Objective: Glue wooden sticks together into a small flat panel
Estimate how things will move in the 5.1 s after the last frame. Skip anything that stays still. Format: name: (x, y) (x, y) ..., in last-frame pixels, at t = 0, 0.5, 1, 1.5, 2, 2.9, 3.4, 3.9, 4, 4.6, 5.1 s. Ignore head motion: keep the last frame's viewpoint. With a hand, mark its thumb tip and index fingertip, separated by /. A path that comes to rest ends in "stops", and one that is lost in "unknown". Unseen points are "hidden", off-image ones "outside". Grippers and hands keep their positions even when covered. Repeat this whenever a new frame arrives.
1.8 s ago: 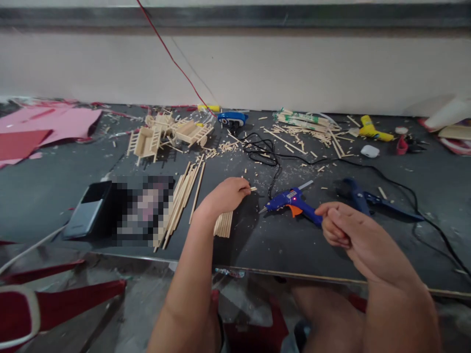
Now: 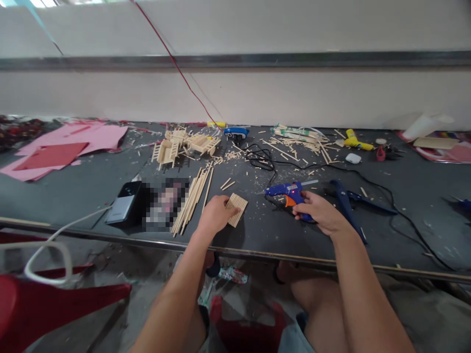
flat wooden stick panel: (235, 209) (246, 204) (254, 205) (264, 209) (263, 202) (235, 193) (232, 195) stops
blue glue gun with orange trigger: (291, 193) (292, 186) (290, 190) (291, 193) (296, 192) (285, 197) (283, 202) (284, 202) (284, 203) (282, 204) (281, 205)
left hand: (240, 208)/(231, 205) (247, 206)/(243, 202) (257, 207)/(259, 201) (266, 210)/(270, 202) (258, 200)/(258, 197) (229, 184)/(230, 187) (226, 187)/(226, 184) stops
right hand: (291, 207)/(294, 199) (286, 195)/(281, 193) (277, 199)/(278, 197) (272, 199)/(277, 196) (277, 198)/(282, 195) (270, 203)/(271, 204) (269, 212)/(273, 215) (270, 213)/(275, 218) (270, 212)/(275, 218) (268, 215)/(274, 220) (268, 216)/(275, 222)

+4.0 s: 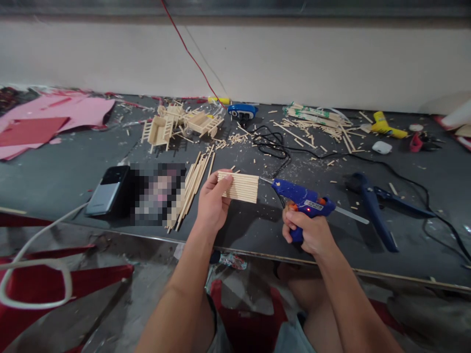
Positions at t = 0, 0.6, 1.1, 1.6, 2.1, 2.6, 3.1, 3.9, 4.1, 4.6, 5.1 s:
flat wooden stick panel: (238, 187) (237, 186) (235, 184) (234, 183) (233, 182) (232, 180) (231, 179) (202, 166) (200, 166) (198, 166) (197, 170)
blue glue gun with orange trigger: (304, 200) (302, 202) (300, 203) (300, 205) (299, 205) (299, 207) (298, 207) (310, 189) stops
left hand: (232, 176)/(230, 173) (230, 175)/(228, 172) (228, 174)/(227, 172) (226, 173)/(225, 171) (224, 172)/(224, 170) (225, 171)/(224, 169) (223, 171)/(223, 169) (191, 165)/(193, 165) (188, 165)/(190, 165) (185, 163)/(187, 163) (183, 166)/(186, 166)
right hand: (283, 211)/(290, 217) (282, 213)/(289, 220) (281, 215)/(289, 223) (280, 218)/(291, 227) (281, 219)/(291, 228) (282, 220)/(292, 229) (281, 222)/(291, 230) (309, 187)/(306, 193) (334, 182)/(333, 182) (239, 182)/(235, 178) (238, 182)/(236, 186)

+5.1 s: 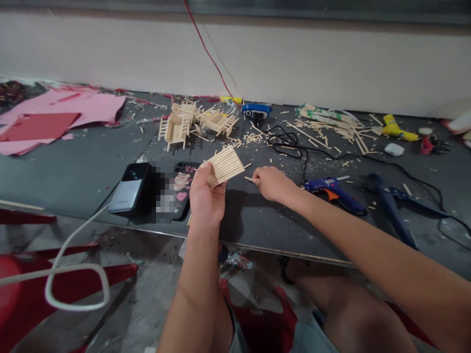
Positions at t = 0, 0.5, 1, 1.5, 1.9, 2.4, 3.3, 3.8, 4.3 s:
flat wooden stick panel: (224, 167) (261, 192) (271, 189) (270, 191) (271, 191) (272, 191) stops
short wooden stick: (250, 179) (297, 190) (297, 188) (295, 191) (293, 192) (293, 193) (296, 194) stops
left hand: (211, 162)/(213, 162) (252, 182)/(248, 181) (263, 179)/(259, 179) (264, 180)/(260, 180) (265, 180)/(260, 180) (265, 181)/(261, 181) (273, 185)/(263, 183) stops
right hand: (258, 180)/(255, 184) (296, 191)/(293, 189) (300, 191)/(295, 188) (296, 193)/(293, 188) (294, 194)/(291, 189) (296, 194)/(292, 190) (298, 195)/(295, 191) stops

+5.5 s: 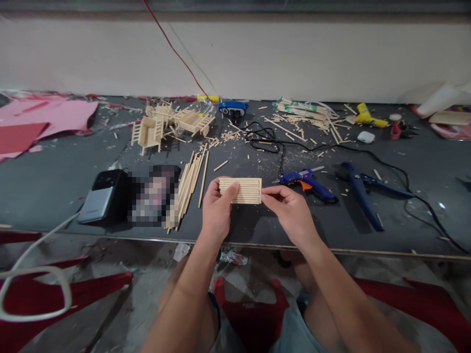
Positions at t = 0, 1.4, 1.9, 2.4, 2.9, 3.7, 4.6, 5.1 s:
flat wooden stick panel: (241, 191) (260, 191) (266, 198) (277, 180) (279, 183) (279, 184) (276, 191) (275, 193)
short wooden stick: (261, 191) (265, 203) (261, 220) (262, 198) (259, 197) (259, 197) (259, 206) (260, 210)
left hand: (238, 183)/(231, 181) (249, 197)/(260, 192) (247, 193)/(250, 188) (260, 198)/(257, 195) (259, 196)/(256, 194) (258, 196)/(255, 191) (249, 192)/(248, 200) (251, 197)/(247, 205)
right hand: (261, 196)/(260, 192) (276, 187)/(275, 185) (279, 189)/(275, 186) (291, 177)/(292, 183) (278, 183)/(278, 179) (277, 183)/(277, 179) (273, 192)/(273, 183) (273, 195)/(271, 186)

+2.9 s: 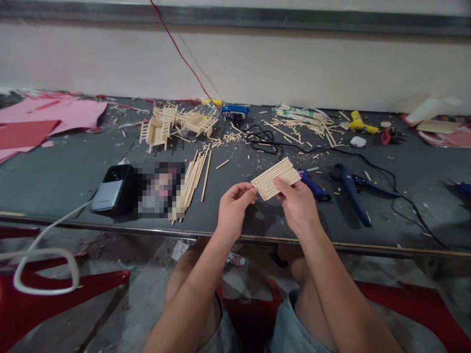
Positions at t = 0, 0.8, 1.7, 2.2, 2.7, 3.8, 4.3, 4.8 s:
flat wooden stick panel: (275, 178) (275, 179) (273, 185) (272, 187) (272, 188) (281, 178) (275, 178) (275, 176)
short wooden stick: (258, 191) (258, 191) (257, 199) (258, 203) (259, 204) (263, 186) (255, 175) (255, 175)
left hand: (258, 190)/(255, 188) (256, 189)/(254, 186) (249, 186)/(247, 194) (250, 191)/(246, 198) (252, 191)/(248, 202) (259, 193)/(257, 190) (268, 187)/(266, 187) (270, 178)/(266, 176)
right hand: (275, 178)/(274, 175) (274, 178)/(274, 175) (270, 186)/(270, 179) (270, 189)/(268, 181) (269, 188)/(268, 180) (282, 179)/(285, 176) (278, 177)/(274, 177) (282, 177)/(280, 175)

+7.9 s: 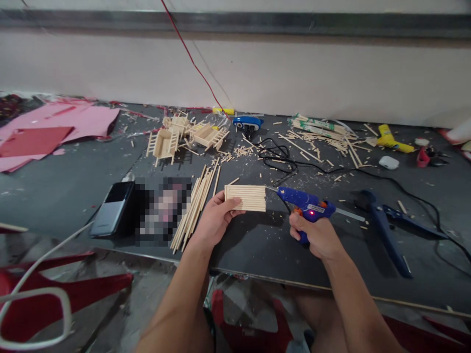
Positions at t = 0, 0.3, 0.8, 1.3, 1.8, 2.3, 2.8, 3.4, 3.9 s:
blue glue gun with orange trigger: (307, 204) (306, 205) (308, 208) (308, 210) (307, 211) stops
right hand: (288, 213)/(295, 218) (288, 214)/(294, 219) (289, 219)/(296, 223) (290, 220)/(297, 228) (289, 221)/(298, 228) (289, 221)/(298, 229) (290, 224)/(298, 231) stops

